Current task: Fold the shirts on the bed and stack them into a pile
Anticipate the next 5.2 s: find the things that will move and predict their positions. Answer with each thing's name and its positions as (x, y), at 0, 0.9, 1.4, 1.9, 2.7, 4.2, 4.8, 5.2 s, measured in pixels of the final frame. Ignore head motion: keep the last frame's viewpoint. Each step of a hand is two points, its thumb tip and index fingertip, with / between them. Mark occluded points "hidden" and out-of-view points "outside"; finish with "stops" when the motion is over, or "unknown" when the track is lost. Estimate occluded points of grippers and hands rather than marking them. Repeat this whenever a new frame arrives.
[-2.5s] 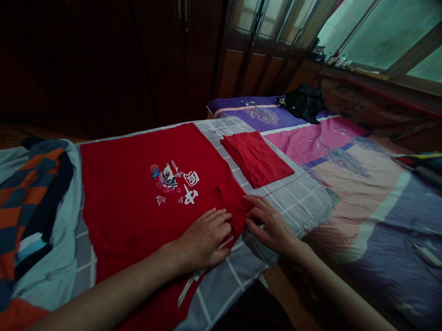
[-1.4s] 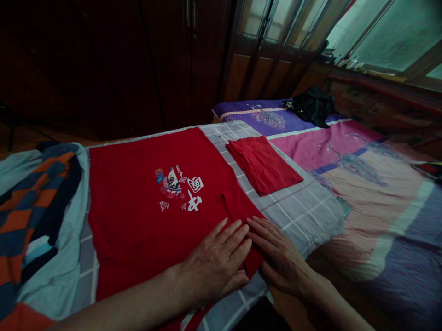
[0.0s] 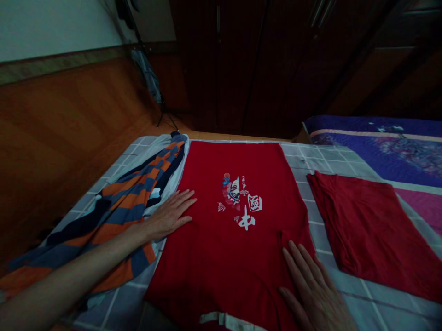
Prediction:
red printed T-shirt: (231, 216) (236, 214) (236, 217) (235, 219) (233, 208) (235, 225) (236, 194) (237, 191)
left hand: (191, 218)/(197, 203) (172, 259)/(180, 232) (156, 303)/(181, 294) (154, 308)/(182, 298) (172, 271)/(187, 260) (163, 212)/(173, 212) (201, 157)/(200, 155) (199, 159)/(200, 154)
right hand: (282, 286)/(284, 252) (292, 296)/(290, 259) (325, 324)/(296, 297) (323, 318)/(294, 292) (297, 244)/(296, 256) (336, 238)/(326, 241) (282, 165)/(283, 163) (285, 162)/(284, 160)

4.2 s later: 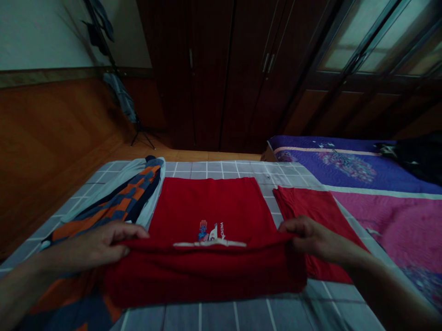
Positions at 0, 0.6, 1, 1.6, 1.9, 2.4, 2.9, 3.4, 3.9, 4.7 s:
red printed T-shirt: (209, 250) (213, 215) (213, 211) (216, 212) (214, 211) (213, 215) (205, 219) (205, 217) (204, 216) (200, 217)
left hand: (134, 248)/(145, 247) (177, 180)/(177, 177) (175, 182)/(176, 177) (194, 200)/(198, 188) (195, 208)/(202, 190) (196, 203)/(199, 188) (198, 208)/(201, 191) (195, 202)/(198, 188) (184, 189)/(186, 176) (198, 209)/(203, 193)
right hand: (290, 247)/(284, 251) (251, 182)/(252, 180) (253, 180)/(252, 177) (255, 179)/(251, 178) (256, 187)/(252, 179) (253, 185)/(253, 175) (239, 198)/(247, 185) (196, 195)/(202, 182) (204, 207)/(214, 191) (181, 281)/(194, 239)

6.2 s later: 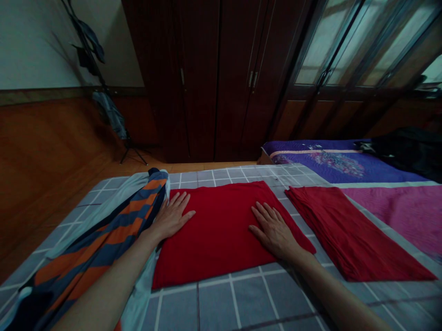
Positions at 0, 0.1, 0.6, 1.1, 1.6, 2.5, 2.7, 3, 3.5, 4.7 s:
red printed T-shirt: (224, 230) (224, 231) (226, 228) (222, 227) (221, 226) (224, 231) (225, 230) (223, 228) (192, 231) (195, 230)
left hand: (194, 211)/(190, 196) (193, 208)/(188, 194) (223, 261)/(227, 224) (224, 275)/(228, 233) unknown
right hand: (250, 227)/(251, 209) (250, 226)/(252, 209) (243, 238)/(244, 214) (232, 235)/(232, 211) (251, 192)/(256, 181) (278, 214)/(281, 208) (287, 225)/(294, 227) (285, 226)/(285, 227) (191, 228)/(185, 220) (235, 263)/(225, 266)

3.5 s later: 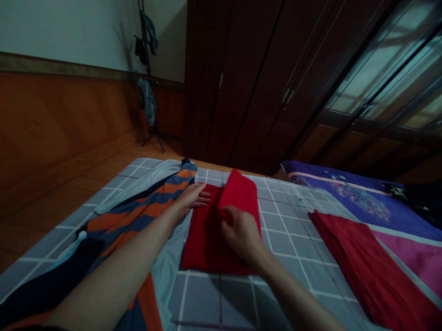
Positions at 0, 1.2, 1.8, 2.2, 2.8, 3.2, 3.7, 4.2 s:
left hand: (208, 184)/(208, 188) (202, 201)/(211, 193) (203, 201)/(210, 191) (200, 200)/(209, 191) (205, 198)/(209, 193) (202, 197)/(209, 189) (217, 203)/(223, 190) (230, 232)/(228, 207)
right hand: (226, 222)/(219, 213) (260, 267)/(249, 267) (262, 268)/(250, 253) (262, 266)/(250, 258) (227, 264)/(217, 254) (204, 257)/(201, 264) (216, 267)/(214, 270) (263, 272)/(249, 260)

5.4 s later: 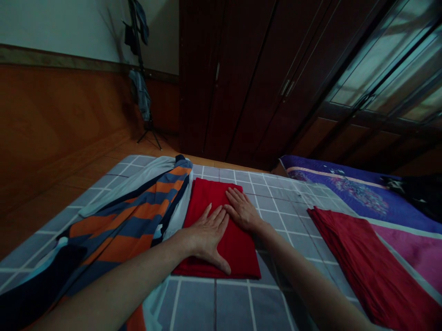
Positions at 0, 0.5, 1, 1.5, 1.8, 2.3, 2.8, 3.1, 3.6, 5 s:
red printed T-shirt: (217, 225) (217, 227) (220, 226) (217, 227) (220, 227) (221, 226) (224, 227) (269, 285) (260, 280) (432, 286)
left hand: (230, 271)/(230, 217) (229, 269)/(231, 217) (252, 227)/(251, 206) (216, 191)/(210, 179) (205, 215)/(203, 197) (186, 246)/(176, 228) (203, 254)/(190, 250) outside (220, 222)/(210, 215) (382, 220)/(371, 205)
right hand: (226, 205)/(227, 192) (227, 222)/(228, 204) (224, 239)/(229, 210) (226, 238)/(234, 212) (226, 237)/(234, 211) (250, 225)/(250, 209) unknown

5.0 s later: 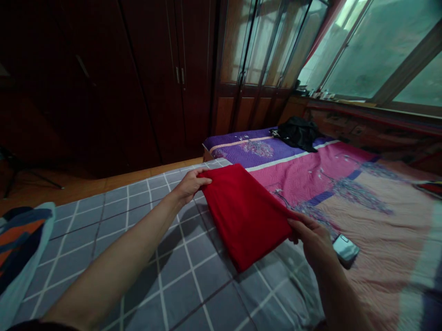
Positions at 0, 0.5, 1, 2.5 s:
left hand: (214, 182)/(214, 171) (216, 184)/(210, 178) (214, 186)/(215, 176) (229, 198)/(228, 186)

